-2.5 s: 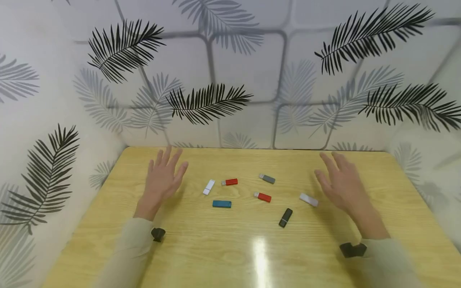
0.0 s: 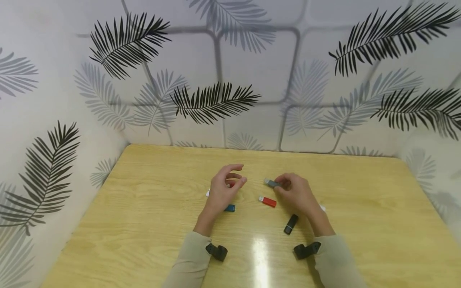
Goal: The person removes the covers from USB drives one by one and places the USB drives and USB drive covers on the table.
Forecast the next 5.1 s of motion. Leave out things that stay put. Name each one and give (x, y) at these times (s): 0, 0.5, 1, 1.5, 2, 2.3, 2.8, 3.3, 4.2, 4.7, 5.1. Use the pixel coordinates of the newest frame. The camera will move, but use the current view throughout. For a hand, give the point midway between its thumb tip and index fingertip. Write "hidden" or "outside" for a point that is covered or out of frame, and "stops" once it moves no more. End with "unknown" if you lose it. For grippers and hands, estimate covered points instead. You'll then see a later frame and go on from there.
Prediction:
gray USB drive: (272, 183) (266, 183) (265, 185) (266, 186) (265, 185) (266, 185) (267, 185) (280, 177) (281, 178) (282, 176) (282, 170)
clear USB cap: (267, 182) (260, 180) (257, 183) (257, 184) (256, 184) (256, 184) (257, 184) (236, 173) (241, 176) (239, 173) (241, 168)
left hand: (245, 170) (252, 174) (257, 179) (259, 182) (257, 181) (257, 181) (258, 181) (238, 171) (242, 172) (242, 171) (243, 165)
right hand: (273, 182) (269, 182) (267, 183) (266, 185) (265, 184) (265, 185) (267, 184) (279, 178) (280, 177) (281, 174) (281, 169)

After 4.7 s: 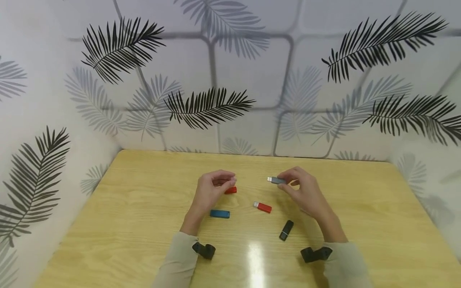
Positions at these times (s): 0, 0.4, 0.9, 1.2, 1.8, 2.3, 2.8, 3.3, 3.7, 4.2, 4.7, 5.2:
gray USB drive: (277, 181) (277, 175) (272, 169) (270, 168) (265, 170) stops
clear USB cap: (234, 178) (236, 173) (237, 167) (240, 165) (242, 167) stops
left hand: (237, 176) (238, 170) (239, 165) (242, 163) (244, 165) (245, 165) (246, 165) (244, 166) (239, 166) (234, 170) (227, 178) (216, 182)
right hand: (276, 179) (276, 174) (272, 169) (269, 166) (266, 169) (263, 168) (263, 168) (266, 168) (268, 167) (271, 170) (272, 176) (269, 179)

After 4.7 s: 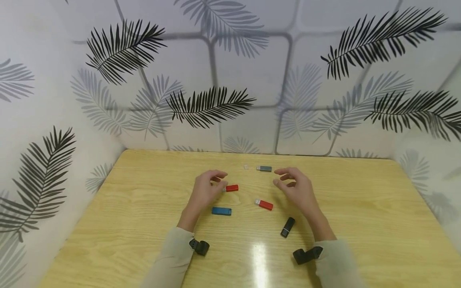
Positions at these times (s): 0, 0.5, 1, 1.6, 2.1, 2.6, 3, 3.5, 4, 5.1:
white USB drive: hidden hidden (210, 191) (213, 190) (228, 189) (242, 197) (245, 196) (248, 195) (250, 194) (256, 196)
white USB cap: hidden hidden (205, 195) (205, 194) (219, 192) (232, 197) (236, 196) (238, 194) (240, 194) (245, 195)
left hand: (228, 176) (218, 180) (215, 189) (215, 188) (229, 188) (239, 194) (241, 194) (242, 192) (244, 191) (248, 193)
right hand: (273, 174) (270, 177) (265, 182) (254, 186) (247, 190) (244, 193) (247, 192) (248, 192) (250, 192) (253, 194)

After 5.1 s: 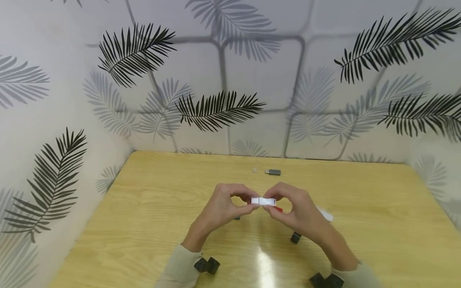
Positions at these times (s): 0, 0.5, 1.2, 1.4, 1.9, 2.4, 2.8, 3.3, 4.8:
white USB drive: (267, 202) (270, 202) (272, 205) (272, 205) (273, 205) (299, 194) (299, 190) (296, 189) (288, 179)
white USB cap: (255, 201) (257, 201) (259, 204) (259, 205) (260, 205) (234, 191) (235, 185) (242, 186) (253, 178)
left hand: (258, 198) (259, 199) (261, 203) (261, 203) (262, 202) (243, 189) (240, 184) (245, 184) (255, 177)
right hand: (263, 199) (265, 199) (269, 203) (269, 202) (270, 203) (291, 193) (297, 191) (293, 189) (286, 178)

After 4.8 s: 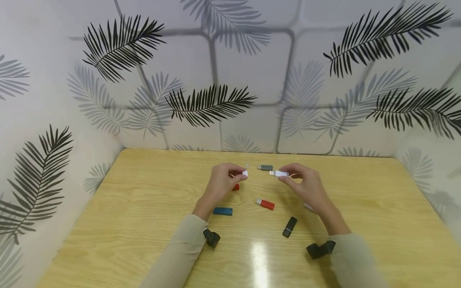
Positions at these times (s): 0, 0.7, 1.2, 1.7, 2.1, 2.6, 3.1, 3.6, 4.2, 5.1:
white USB drive: (279, 174) (272, 174) (267, 175) stops
red USB drive: (236, 187) (236, 187) (236, 187) (236, 187) (236, 187) (236, 187) (236, 187) (233, 187) (232, 192) (247, 193)
clear USB cap: hidden hidden hidden hidden hidden hidden hidden (224, 189) (224, 193) (238, 194)
left hand: (247, 172) (249, 172) (249, 173) (250, 172) (250, 172) (250, 171) (240, 176) (234, 184) (232, 188) (245, 190)
right hand: (278, 172) (270, 173) (266, 174) (265, 174) (265, 174) (267, 173) (273, 174) (275, 178) (275, 183) (262, 189)

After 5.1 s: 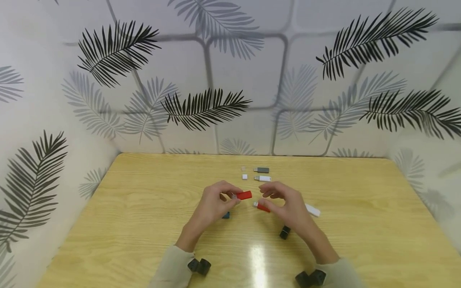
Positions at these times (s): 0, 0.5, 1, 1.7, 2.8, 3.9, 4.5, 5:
red USB drive: (243, 195) (249, 201) (251, 199) (254, 200) (257, 200) (260, 204) (282, 192) (279, 192)
clear USB cap: (235, 197) (240, 202) (243, 199) (246, 200) (248, 200) (250, 203) (224, 187) (231, 188)
left hand: (242, 193) (246, 197) (246, 196) (248, 196) (250, 197) (252, 200) (230, 187) (234, 185)
right hand: (259, 191) (255, 196) (255, 196) (255, 198) (257, 198) (261, 202) (280, 192) (279, 192)

